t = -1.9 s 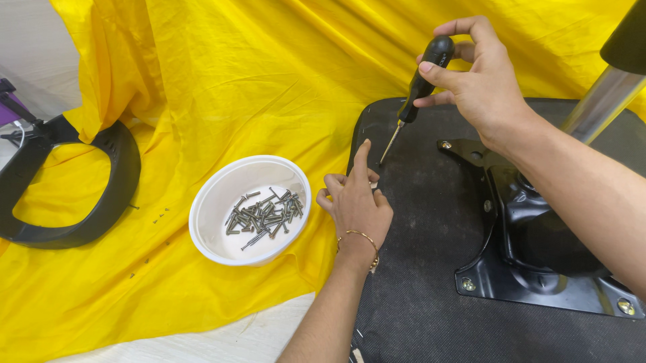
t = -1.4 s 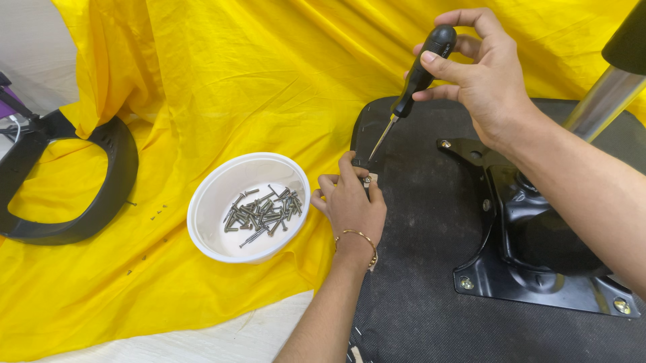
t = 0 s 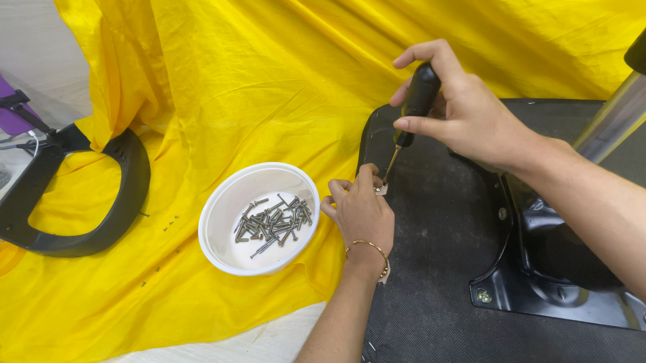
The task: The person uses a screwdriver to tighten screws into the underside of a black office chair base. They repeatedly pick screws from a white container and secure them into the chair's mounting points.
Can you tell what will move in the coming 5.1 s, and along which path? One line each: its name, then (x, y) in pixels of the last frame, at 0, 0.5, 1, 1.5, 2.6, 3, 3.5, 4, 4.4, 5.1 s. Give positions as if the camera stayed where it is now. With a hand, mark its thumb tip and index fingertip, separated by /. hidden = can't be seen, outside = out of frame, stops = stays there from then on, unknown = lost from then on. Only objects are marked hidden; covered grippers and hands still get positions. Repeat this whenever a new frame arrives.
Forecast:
black-handled screwdriver: (412, 115) (429, 99) (426, 97) (423, 100) (421, 112) (418, 114) stops
left hand: (376, 194)/(378, 174) (385, 199)/(377, 174) (387, 195)/(375, 173) (393, 196)/(385, 179) (390, 197)/(385, 190) (387, 196)/(379, 184) (387, 201)/(380, 182) (384, 182)/(343, 181) (382, 185)/(353, 189) (389, 180)/(359, 203)
right hand: (400, 123)/(403, 65) (416, 103)/(432, 42) (412, 105)/(427, 41) (409, 106)/(421, 44) (405, 117)/(413, 59) (403, 121)/(409, 63) (403, 126)/(404, 64) (403, 118)/(401, 73) stops

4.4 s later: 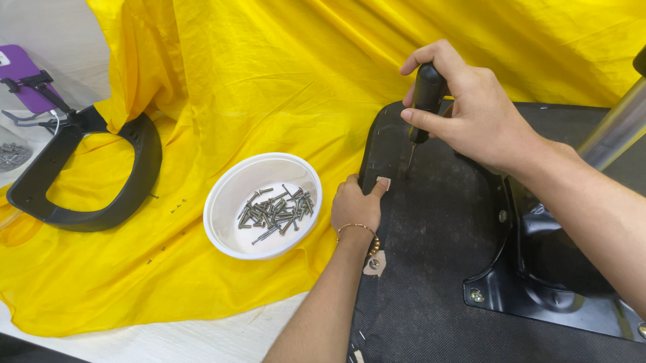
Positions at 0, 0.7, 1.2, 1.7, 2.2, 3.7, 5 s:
black-handled screwdriver: (423, 114) (427, 113) (435, 101) (411, 109) (414, 112) (404, 122) (379, 119)
left hand: (386, 180)/(357, 182) (393, 175)/(362, 197) (388, 179)/(355, 174) (382, 185)/(366, 174) (386, 185)/(376, 183) stops
right hand: (406, 114)/(409, 71) (409, 113)/(412, 71) (422, 102)/(446, 38) (404, 114)/(419, 58) (404, 116)/(417, 59) (396, 127)/(390, 55) (373, 92)/(358, 59)

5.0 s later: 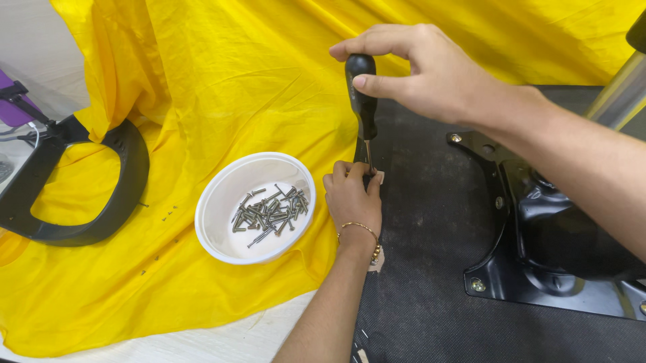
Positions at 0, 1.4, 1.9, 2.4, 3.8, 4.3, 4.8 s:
black-handled screwdriver: (365, 111) (368, 123) (327, 99) (331, 101) (346, 127) (356, 145) (360, 121)
right hand: (357, 83)/(338, 48) (340, 100)/(339, 95) (307, 95)/(310, 94) (310, 96)/(313, 98) (309, 98)/(298, 104) (315, 116)/(316, 139) (326, 56)/(337, 90)

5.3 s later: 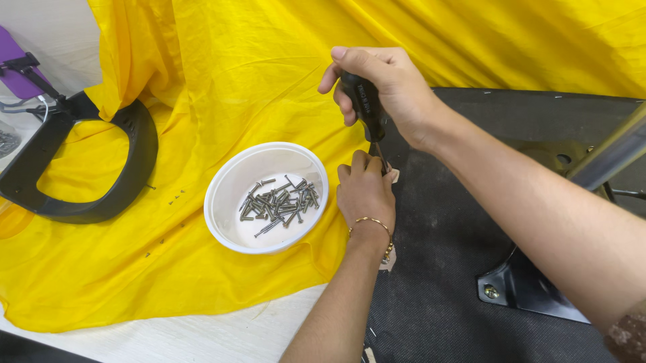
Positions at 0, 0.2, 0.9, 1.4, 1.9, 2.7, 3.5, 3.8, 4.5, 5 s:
black-handled screwdriver: (370, 118) (381, 109) (382, 107) (406, 107) (402, 102) (386, 106) (390, 103) (397, 108) (386, 54) (388, 106)
left hand: (390, 175)/(381, 166) (391, 176)/(385, 168) (393, 175)/(386, 169) (395, 176)/(387, 172) (398, 179)/(385, 170) (405, 182)/(382, 167) (396, 175)/(387, 173) stops
right hand: (346, 51)/(332, 89) (361, 38)/(339, 48) (357, 29)/(362, 63) (395, 28)/(404, 64) (402, 24)/(395, 51) (373, 34)/(366, 63) (375, 29)/(348, 54) (376, 54)/(348, 25) (362, 22)/(367, 26) (373, 42)/(356, 3)

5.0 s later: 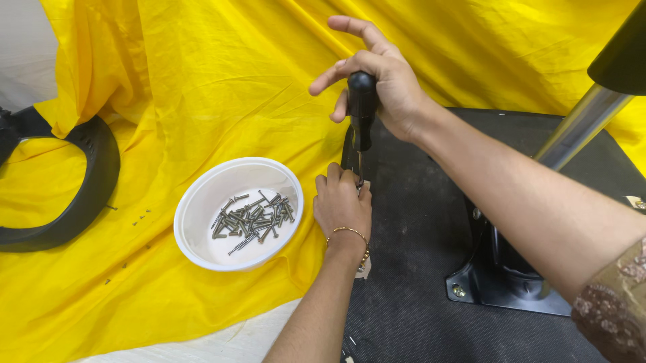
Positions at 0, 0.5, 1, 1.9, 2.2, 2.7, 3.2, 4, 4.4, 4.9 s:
black-handled screwdriver: (361, 121) (375, 138) (374, 122) (368, 131) (374, 125) (397, 125) (382, 127) (344, 143) (364, 130) (365, 129)
right hand: (348, 63)/(330, 26) (357, 72)/(330, 124) (361, 49)/(364, 83) (349, 72)/(341, 109) (365, 62)/(367, 103) (425, 45)/(403, 80) (382, 65)/(381, 104) (307, 93)/(317, 133) (354, 69)/(349, 109) (377, 50)/(361, 92)

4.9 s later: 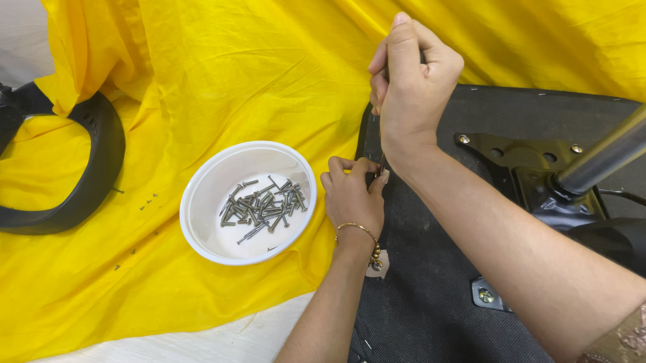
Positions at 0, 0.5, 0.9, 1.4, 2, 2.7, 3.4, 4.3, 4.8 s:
black-handled screwdriver: (384, 116) (390, 130) (392, 120) (397, 126) (354, 112) (417, 120) (389, 113) (397, 108) (399, 114)
right hand: (401, 18)/(379, 72) (379, 64)/(364, 111) (377, 79)/(361, 109) (394, 60)/(390, 98) (342, 77)/(346, 107) (425, 47)/(417, 83) (378, 45)/(374, 83) (379, 27)/(357, 48) (362, 50)/(340, 71)

